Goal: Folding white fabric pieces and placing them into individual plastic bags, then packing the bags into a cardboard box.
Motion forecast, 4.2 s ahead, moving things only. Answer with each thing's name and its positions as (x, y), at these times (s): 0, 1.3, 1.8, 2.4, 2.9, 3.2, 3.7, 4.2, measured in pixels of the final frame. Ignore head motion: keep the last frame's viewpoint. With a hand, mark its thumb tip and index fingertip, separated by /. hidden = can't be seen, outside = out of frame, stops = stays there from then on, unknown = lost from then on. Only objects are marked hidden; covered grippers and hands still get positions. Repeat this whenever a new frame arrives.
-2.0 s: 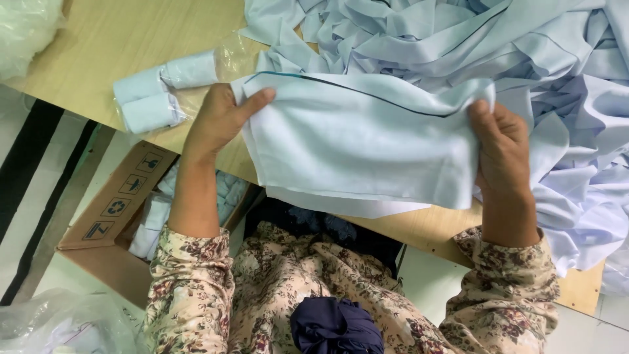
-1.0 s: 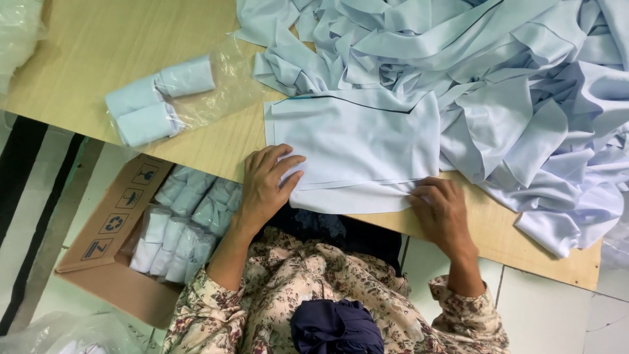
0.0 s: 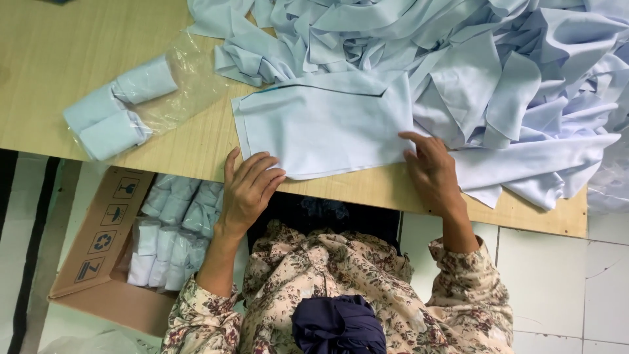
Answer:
white fabric piece with dark edge line: (324, 126) (352, 159) (351, 161) (352, 170) (351, 171) (363, 174) (345, 176) (343, 178)
left hand: (285, 176)/(283, 171) (276, 166)/(275, 149) (288, 141)/(281, 124) (268, 147)/(280, 138) (265, 158)/(273, 157) (292, 153)/(308, 151) (393, 185)/(400, 180) (392, 188)/(402, 184)
right hand: (407, 152)/(402, 134) (428, 179)/(435, 169) (423, 158)/(428, 149) (433, 171)/(434, 161) (434, 179)/(423, 176) (438, 173)/(433, 163) (424, 168)/(428, 160) (422, 186)/(427, 176)

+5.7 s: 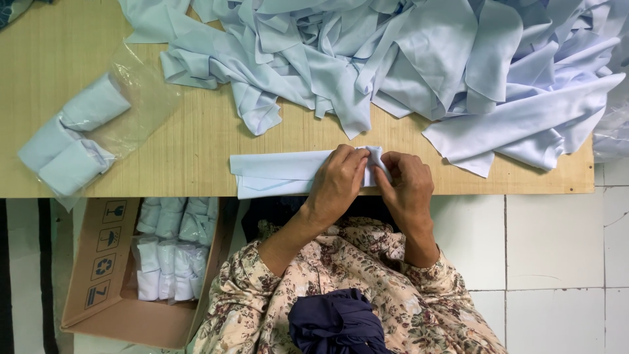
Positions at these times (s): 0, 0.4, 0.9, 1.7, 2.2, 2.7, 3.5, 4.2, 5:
white fabric piece with dark edge line: (310, 172) (314, 180) (348, 174) (338, 171) (322, 138) (307, 132) (294, 134) (298, 131) (299, 138)
left hand: (364, 160)/(366, 153) (365, 159)/(371, 149) (364, 153)/(359, 142) (339, 144)/(346, 128) (316, 103)/(313, 88) (298, 90)/(297, 70) (279, 91)/(273, 72) (278, 91)/(273, 74) (278, 95)/(282, 106)
right hand: (374, 166)/(384, 163) (370, 168)/(381, 136) (378, 169)/(371, 147) (358, 147)/(359, 136) (339, 97)/(331, 82) (321, 98)/(307, 86) (302, 145)/(295, 140) (315, 130)/(308, 129) (299, 130)/(298, 123)

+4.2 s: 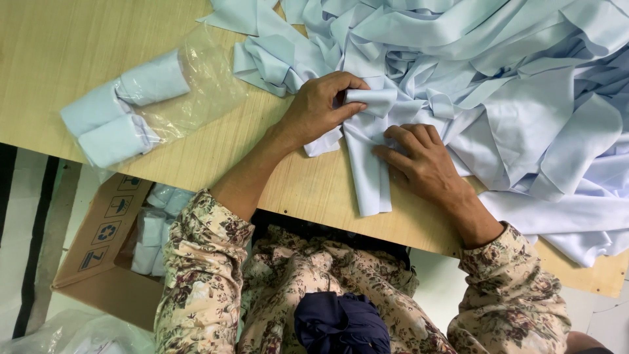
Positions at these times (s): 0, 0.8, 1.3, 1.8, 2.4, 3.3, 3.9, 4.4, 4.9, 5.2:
left hand: (362, 107)/(364, 91) (360, 110)/(360, 121) (358, 134)/(356, 122) (356, 131)/(368, 129) (354, 142)/(374, 93) (343, 165)/(338, 160) (348, 162)/(342, 163) (363, 161)/(360, 162) (356, 161)/(367, 148) (353, 164)/(364, 155)
right hand: (382, 151)/(377, 149) (367, 147)/(368, 141) (369, 144)/(368, 141) (385, 133)/(391, 103) (378, 128)/(383, 113) (377, 125)/(385, 116) (375, 125)/(385, 116) (374, 124)/(383, 115) (381, 133)/(369, 127) (377, 147)/(367, 137)

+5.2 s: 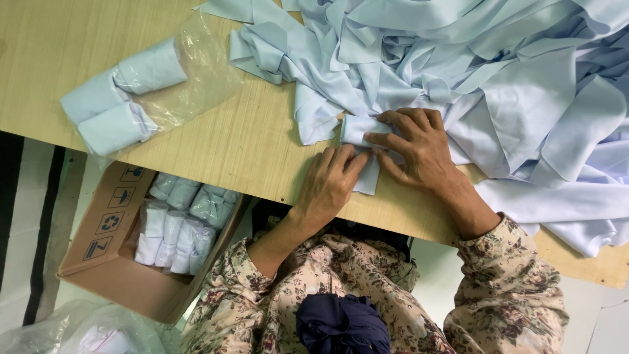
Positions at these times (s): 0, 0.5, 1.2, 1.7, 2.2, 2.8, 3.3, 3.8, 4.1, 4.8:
white fabric piece with dark edge line: (364, 143) (364, 153) (357, 169) (358, 173) (351, 161) (347, 155) (295, 117) (264, 124) (259, 126) (222, 125)
clear plastic bag of fabric rolls: (130, 93) (130, 93) (130, 93) (130, 93) (130, 93) (151, 106) (153, 113) (122, 126) (121, 129) (144, 132)
left hand: (353, 162)/(365, 152) (360, 168)/(359, 140) (354, 171)/(355, 143) (346, 176)/(354, 146) (288, 120)/(286, 106) (274, 140)/(252, 133) (259, 124)/(250, 126) (225, 134)/(225, 136) (237, 137)/(232, 135) (245, 145)/(242, 141)
right hand: (378, 145)/(367, 135) (371, 144)/(367, 119) (372, 171)/(362, 166) (361, 177)/(356, 152) (356, 171)/(350, 153) (354, 163)/(347, 143) (304, 120)/(300, 94) (265, 130)/(265, 109) (261, 128)/(260, 111) (231, 120)/(237, 106)

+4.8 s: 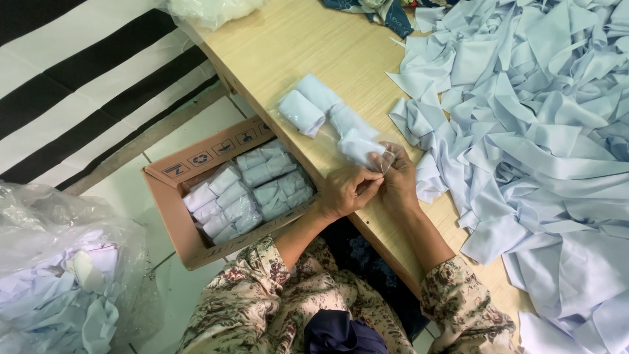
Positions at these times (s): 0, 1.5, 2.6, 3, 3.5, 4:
white fabric piece with dark edge line: (362, 150) (345, 154) hidden hidden hidden hidden
clear plastic bag of fabric rolls: (332, 121) (325, 143) (238, 204) (268, 240) stops
pack of clear plastic bags: (211, 10) (211, 10) (211, 10) (211, 10) outside outside
left hand: (380, 176)/(380, 172) (362, 172)/(364, 169) (254, 222)/(242, 198) (261, 184)/(253, 170) (241, 9)/outside (302, 57)/(311, 43)
right hand: (374, 152)/(381, 145) (352, 187)/(366, 170) (271, 199)/(267, 189) (286, 157)/(274, 144) (338, 94)/(330, 87) (338, 94)/(341, 76)

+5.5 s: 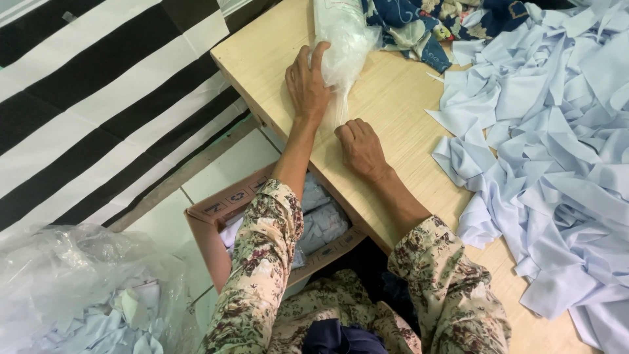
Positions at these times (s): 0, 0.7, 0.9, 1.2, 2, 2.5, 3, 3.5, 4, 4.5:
pack of clear plastic bags: (343, 39) (349, 42) (350, 42) (357, 33) (357, 38) (370, 45) (371, 41) (367, 42) (358, 44) (345, 48)
empty clear plastic bag: (340, 106) (341, 130) (342, 131) (346, 133) (353, 136) (361, 148) (361, 148) (370, 116) (367, 169) (422, 161)
left hand: (331, 90)/(327, 46) (331, 94)/(328, 52) (352, 102)/(330, 52) (367, 83)/(350, 33) (366, 73)/(337, 36) (380, 93)/(368, 57) (376, 99)/(363, 51) (355, 85)/(372, 60) (366, 94)/(349, 52) (367, 106)/(366, 104)
right hand: (339, 133)/(339, 133) (339, 175)/(338, 171) (335, 172)/(334, 166) (334, 175)/(339, 171) (347, 194)/(350, 193) (396, 103)/(397, 94) (387, 96)/(392, 95) (374, 145)/(378, 148) (367, 224)/(367, 223) (408, 206)/(405, 207)

